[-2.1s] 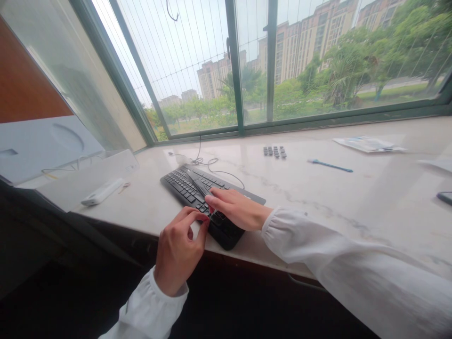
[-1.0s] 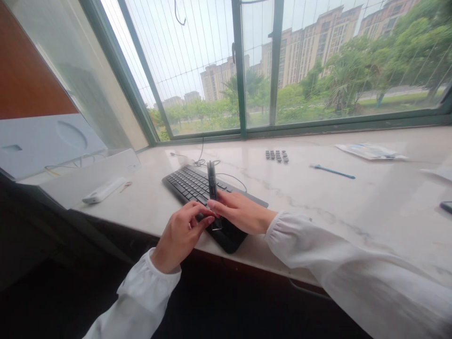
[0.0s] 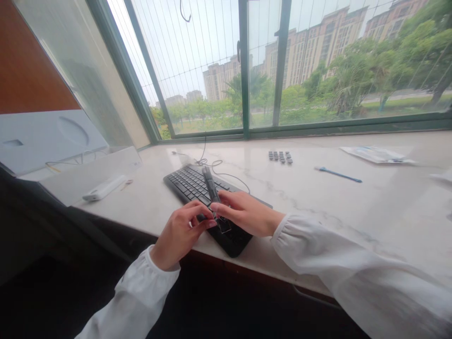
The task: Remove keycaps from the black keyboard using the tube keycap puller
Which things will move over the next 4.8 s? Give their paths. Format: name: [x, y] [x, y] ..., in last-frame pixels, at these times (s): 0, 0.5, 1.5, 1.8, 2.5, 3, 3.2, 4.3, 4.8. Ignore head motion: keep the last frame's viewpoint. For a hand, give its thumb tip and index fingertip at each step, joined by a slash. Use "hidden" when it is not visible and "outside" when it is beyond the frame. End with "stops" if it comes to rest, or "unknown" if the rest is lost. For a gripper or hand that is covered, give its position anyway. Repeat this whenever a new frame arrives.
black tube keycap puller: [211, 187] [212, 187] [214, 189] [217, 189] [214, 188] [210, 188] [209, 189] [205, 198] [205, 193]
left hand: [216, 221]/[212, 221] [214, 224]/[212, 227] [213, 221]/[212, 224] [214, 222]/[213, 222] [214, 221]/[215, 222] [216, 219]/[213, 222] [216, 217]/[214, 221] [214, 218]/[221, 209] [213, 219]/[214, 221]
right hand: [209, 207]/[229, 213] [208, 208]/[225, 215] [207, 209]/[221, 217] [208, 207]/[219, 219] [208, 208]/[221, 218] [207, 214]/[219, 220] [208, 217]/[215, 219] [208, 224]/[214, 219] [209, 224]/[218, 216]

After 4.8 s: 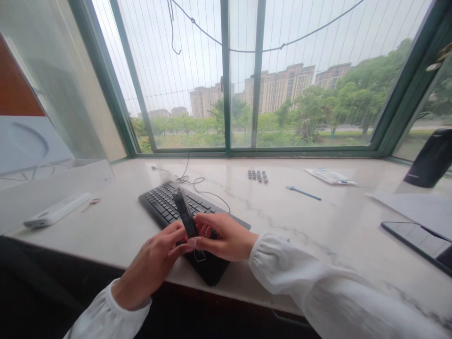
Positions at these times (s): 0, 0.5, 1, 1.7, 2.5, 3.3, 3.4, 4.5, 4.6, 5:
black tube keycap puller: [186, 215] [182, 216] [183, 215] [198, 204] [182, 208] [177, 209] [177, 210] [170, 218] stops
right hand: [188, 248]/[197, 239] [186, 250]/[193, 238] [186, 250]/[195, 238] [195, 232]/[200, 229] [191, 233]/[188, 224] [190, 228]/[193, 231] [190, 229]/[192, 233] [186, 230]/[192, 237] [186, 230]/[193, 237] [187, 227]/[196, 237]

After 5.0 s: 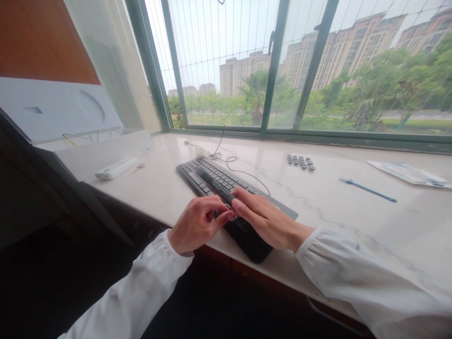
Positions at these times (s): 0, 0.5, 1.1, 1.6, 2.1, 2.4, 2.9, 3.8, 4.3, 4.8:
black tube keycap puller: [216, 186] [220, 186] [219, 190] [219, 190] [219, 188] [221, 185] [223, 185] [222, 187] [224, 186] [226, 184]
left hand: [235, 214]/[231, 219] [233, 219]/[234, 220] [235, 226]/[233, 225] [235, 226]/[233, 222] [235, 220]/[233, 218] [235, 218]/[232, 217] [234, 216]/[235, 217] [233, 224]/[234, 225] [232, 220]/[230, 220] [234, 220]/[230, 219]

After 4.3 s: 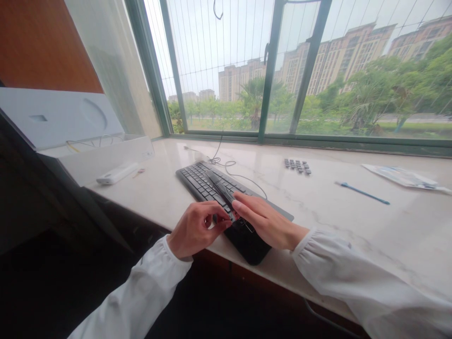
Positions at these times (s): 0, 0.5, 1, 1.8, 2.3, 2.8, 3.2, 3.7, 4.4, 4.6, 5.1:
black tube keycap puller: [222, 190] [223, 188] [223, 189] [229, 190] [241, 195] [239, 195] [238, 193] [240, 196] stops
left hand: [230, 224]/[228, 224] [232, 223]/[228, 222] [231, 225]/[227, 227] [229, 223]/[227, 227] [227, 222]/[228, 227] [224, 214]/[230, 212] [229, 220]/[244, 212] [243, 242]/[245, 214] [243, 245]/[248, 212] unknown
right hand: [231, 202]/[241, 216] [232, 201]/[242, 217] [232, 201]/[239, 217] [235, 211]/[235, 212] [239, 230]/[236, 217] [238, 222]/[236, 219] [238, 222]/[235, 217] [241, 224]/[239, 219] stops

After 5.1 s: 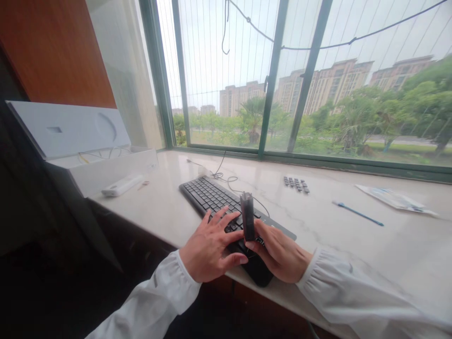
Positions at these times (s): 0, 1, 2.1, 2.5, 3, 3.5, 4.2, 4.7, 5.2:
black tube keycap puller: [248, 218] [255, 199] [337, 158] [333, 167] [293, 178] [298, 178] [298, 178] [291, 180] [290, 182]
black keycap: hidden hidden [257, 199] [277, 193] [274, 185] [279, 191] stops
left hand: [250, 262]/[253, 230] [242, 256]/[248, 233] [255, 202]/[256, 201] [277, 192]/[275, 199] [278, 184]/[276, 192] [285, 190]/[281, 202] [284, 196]/[285, 197] [286, 198]/[281, 192] [281, 199]/[279, 193]
right hand: [249, 242]/[248, 239] [251, 224]/[252, 220] [310, 172]/[309, 177] [313, 174]/[310, 180] [283, 192]/[292, 197] [280, 195]/[298, 199] [282, 196]/[294, 198] [281, 196]/[281, 195] [281, 198]/[281, 199]

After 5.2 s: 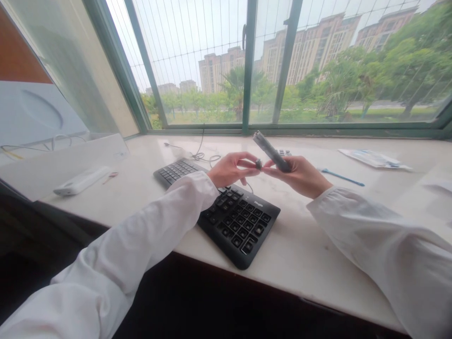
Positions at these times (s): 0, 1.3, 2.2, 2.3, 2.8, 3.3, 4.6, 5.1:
black keycap: [258, 164] [257, 163] [256, 172] [257, 172] [257, 168] [259, 168] [257, 168] [262, 192]
left hand: [263, 173]/[261, 166] [260, 174]/[259, 169] [261, 179]/[264, 173] [261, 178]/[264, 174] [261, 173]/[262, 170] [261, 173]/[260, 170] [259, 173]/[257, 170] [260, 187]/[265, 185]
right hand: [262, 172]/[263, 173] [261, 169]/[267, 176] [262, 172]/[271, 178] [261, 173]/[270, 179] [263, 170]/[268, 178] [263, 168]/[273, 176] [264, 169]/[278, 176] [261, 164]/[283, 175]

